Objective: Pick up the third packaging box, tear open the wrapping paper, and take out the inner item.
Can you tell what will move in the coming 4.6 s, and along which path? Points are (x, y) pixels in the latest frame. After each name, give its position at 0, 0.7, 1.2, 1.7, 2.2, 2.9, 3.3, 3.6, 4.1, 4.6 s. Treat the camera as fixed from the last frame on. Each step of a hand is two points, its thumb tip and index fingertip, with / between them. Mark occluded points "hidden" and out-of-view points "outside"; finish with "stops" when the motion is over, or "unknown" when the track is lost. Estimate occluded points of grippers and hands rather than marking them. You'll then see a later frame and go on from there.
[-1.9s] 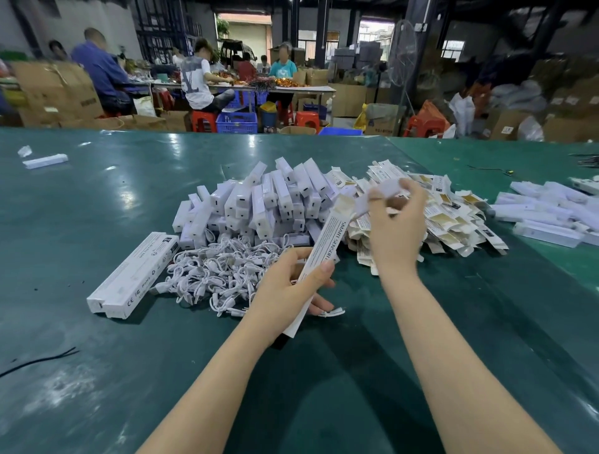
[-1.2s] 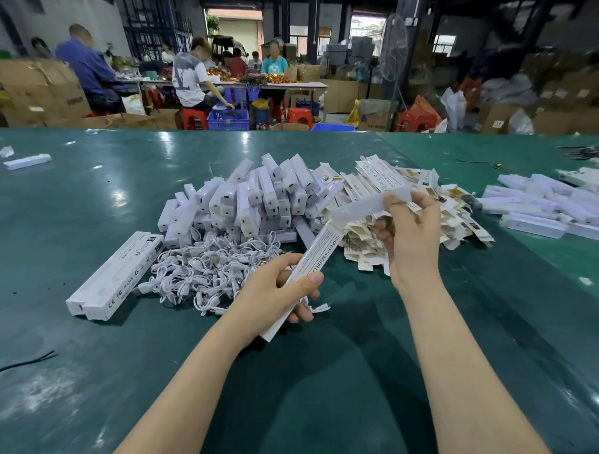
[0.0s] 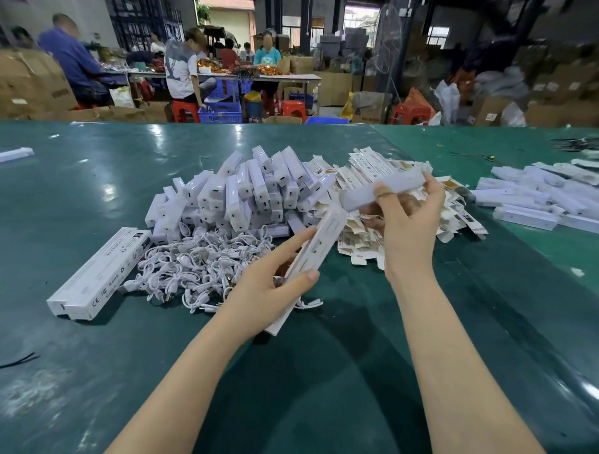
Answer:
long white printed packaging box: (310, 262) (307, 271) (307, 267) (305, 272) (294, 262) (270, 264) (284, 283) (284, 288) (279, 280) (263, 301)
white LED light bar: (384, 188) (361, 203) hidden hidden hidden hidden hidden hidden hidden hidden
coiled white USB cable: (309, 303) (309, 303) (309, 303) (309, 303) (309, 303) (329, 220) (333, 208) (324, 219) (312, 218) (294, 225)
left hand: (318, 268)/(318, 222) (323, 272)/(325, 272) (315, 262)/(318, 234) (302, 253)/(320, 239) (287, 244)/(304, 236) (275, 233)/(294, 246) (281, 237)/(322, 265) (286, 242)/(313, 273) (278, 240)/(300, 269) (284, 225)/(293, 214)
right hand: (380, 182)/(414, 167) (361, 196)/(363, 183) (347, 202)/(340, 188) (354, 191)/(332, 214) (354, 187)/(322, 217) (322, 209)/(326, 199) (342, 187)/(348, 183) (326, 203)/(333, 199) (315, 209)/(319, 208) (295, 227)/(298, 215)

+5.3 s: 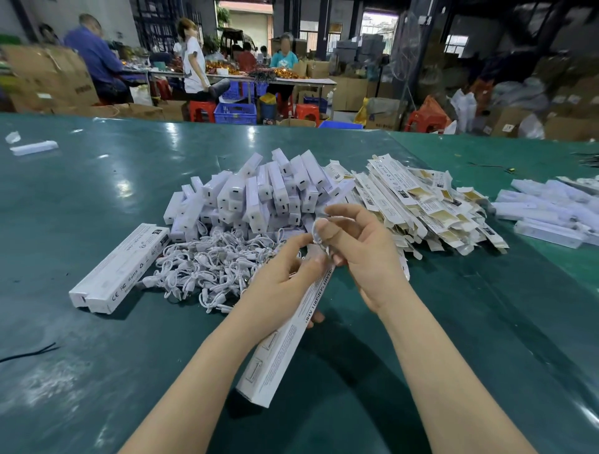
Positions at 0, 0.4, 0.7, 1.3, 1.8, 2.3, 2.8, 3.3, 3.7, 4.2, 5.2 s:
long white printed packaging box: (287, 328) (288, 326) (287, 326) (280, 323) (278, 329) (276, 333) (281, 328) (285, 323) (287, 329) (284, 320) (289, 321)
coiled white USB cable: (318, 232) (328, 230) (325, 235) (323, 233) (316, 238) (320, 237) (309, 239) (316, 239) (317, 247) hidden hidden
left hand: (325, 252)/(326, 234) (329, 256)/(319, 242) (333, 264)/(317, 244) (319, 261)/(306, 240) (320, 266)/(314, 246) (321, 270)/(324, 237) (319, 264)/(302, 241) (328, 251)/(305, 228) (327, 284)/(311, 236) (319, 268)/(296, 238) (302, 235)/(304, 245)
right hand: (316, 221)/(324, 210) (329, 214)/(335, 205) (317, 225)/(327, 221) (317, 215)/(332, 202) (312, 222)/(321, 207) (312, 222)/(321, 207) (306, 236)/(313, 223) (312, 235)/(316, 229) (315, 236)/(322, 243) (307, 228)/(301, 238) (302, 231)/(295, 237)

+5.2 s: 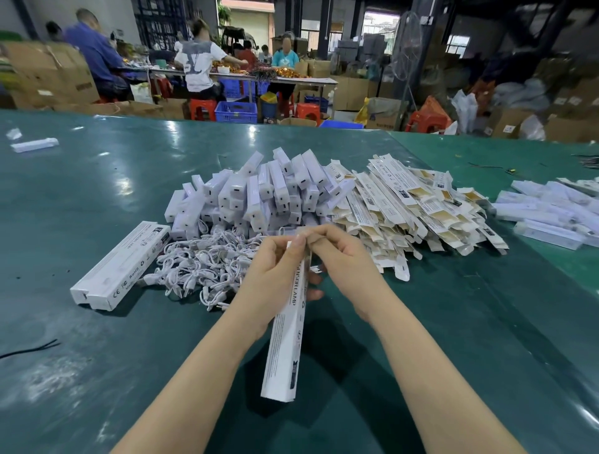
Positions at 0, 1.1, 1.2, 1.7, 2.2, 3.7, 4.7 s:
long white printed packaging box: (289, 320) (295, 328) (294, 328) (294, 329) (296, 335) (312, 270) (107, 227)
left hand: (302, 235)/(304, 245) (326, 283)/(302, 215) (324, 280)/(299, 212) (324, 276)/(297, 212) (330, 287)/(304, 215) (313, 247)/(333, 256) (108, 239)/(99, 245)
right hand: (302, 231)/(295, 237) (320, 245)/(309, 239) (317, 244)/(311, 235) (311, 242)/(311, 230) (301, 255)/(304, 240) (322, 221)/(324, 209) (273, 277)/(261, 254)

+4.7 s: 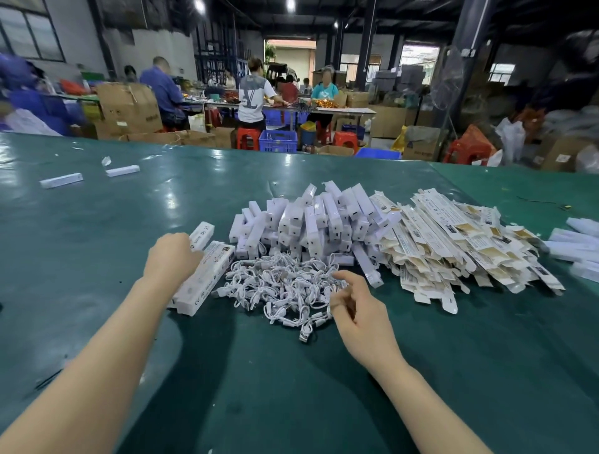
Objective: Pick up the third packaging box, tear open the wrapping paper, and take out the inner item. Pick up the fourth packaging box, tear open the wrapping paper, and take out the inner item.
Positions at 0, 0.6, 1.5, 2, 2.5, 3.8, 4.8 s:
long white printed packaging box: (194, 245) (181, 272) (168, 290) (177, 284) stops
long white printed packaging box: hidden hidden hidden hidden (444, 229) (343, 274) (354, 343)
left hand: (190, 255)/(182, 259) (203, 256)/(198, 248) (224, 271)/(210, 266) (326, 249)/(326, 237) (365, 295)/(372, 273) (374, 279)/(365, 262) (382, 281)/(391, 266)
right hand: (331, 298)/(326, 277) (324, 303)/(315, 283) (325, 309)/(317, 284) (363, 284)/(357, 277) (432, 251)/(449, 236) (373, 282)/(367, 285) (381, 268)/(373, 278)

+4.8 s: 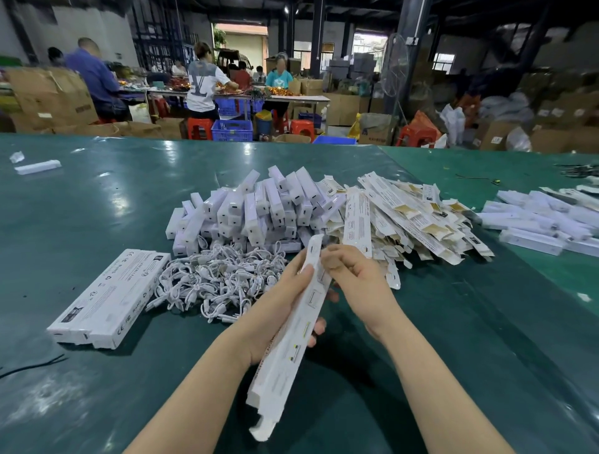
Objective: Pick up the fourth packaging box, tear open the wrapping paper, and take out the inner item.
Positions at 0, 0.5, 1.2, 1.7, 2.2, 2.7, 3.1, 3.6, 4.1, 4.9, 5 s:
long white printed packaging box: (293, 332) (286, 336) (299, 336) (303, 329) (302, 336) (333, 225) (270, 228) (283, 261) (304, 275) (299, 310) (302, 315)
white LED light bar: (306, 238) (306, 238) (306, 238) (306, 238) (306, 238) (306, 238) (306, 238) (311, 239) (368, 235) (370, 231) (379, 236)
left hand: (318, 264)/(329, 249) (322, 274)/(325, 264) (333, 264)/(352, 292) (336, 283)/(323, 251) (337, 280)/(326, 245) (323, 286)/(310, 237) (296, 260)/(281, 247) (287, 248)/(298, 255) (314, 265)/(312, 263) (322, 293)/(332, 294) (324, 305)/(332, 300)
right hand: (319, 252)/(310, 262) (310, 250)/(310, 244) (322, 250)/(315, 235) (336, 247)/(325, 239) (323, 259)/(322, 252) (352, 246)/(349, 247) (305, 267)/(305, 254) (321, 254)/(329, 240) (391, 220)/(391, 220) (378, 211)/(396, 205) (384, 210)/(404, 213)

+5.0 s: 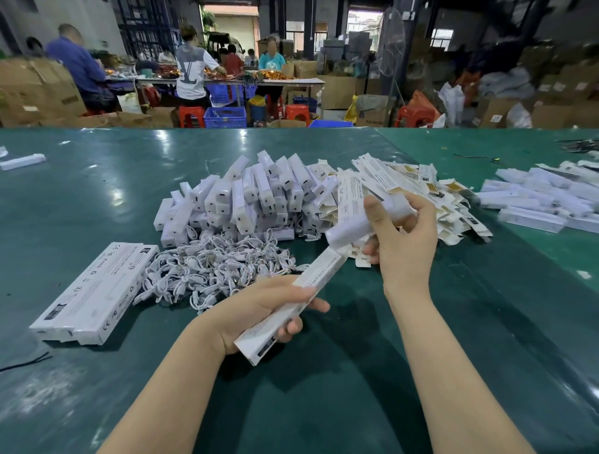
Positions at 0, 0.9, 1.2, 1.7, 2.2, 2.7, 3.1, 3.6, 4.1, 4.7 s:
long white printed packaging box: (292, 304) (300, 303) (296, 290) (295, 288) (237, 251) (242, 254) (260, 262) (267, 267) (285, 286) (293, 293)
white LED light bar: (370, 220) (362, 235) hidden hidden hidden hidden hidden hidden hidden hidden
coiled white USB cable: hidden hidden hidden hidden (276, 281) (277, 278) (288, 276) (324, 222) (322, 222) (334, 230)
left hand: (314, 293)/(324, 288) (318, 288)/(332, 279) (315, 277)/(327, 261) (313, 273)/(321, 259) (249, 223)/(257, 223) (251, 229)/(258, 223) (275, 241)/(282, 233) (290, 248)/(292, 239) (312, 276)/(314, 262) (320, 290)/(326, 267)
right hand: (374, 192)/(396, 194) (356, 209)/(373, 212) (336, 220)/(327, 241) (349, 205)/(335, 228) (256, 291)/(271, 267) (261, 278)/(269, 262) (283, 279)/(278, 257) (336, 218)/(337, 210) (322, 218)/(321, 212) (337, 214)/(330, 218)

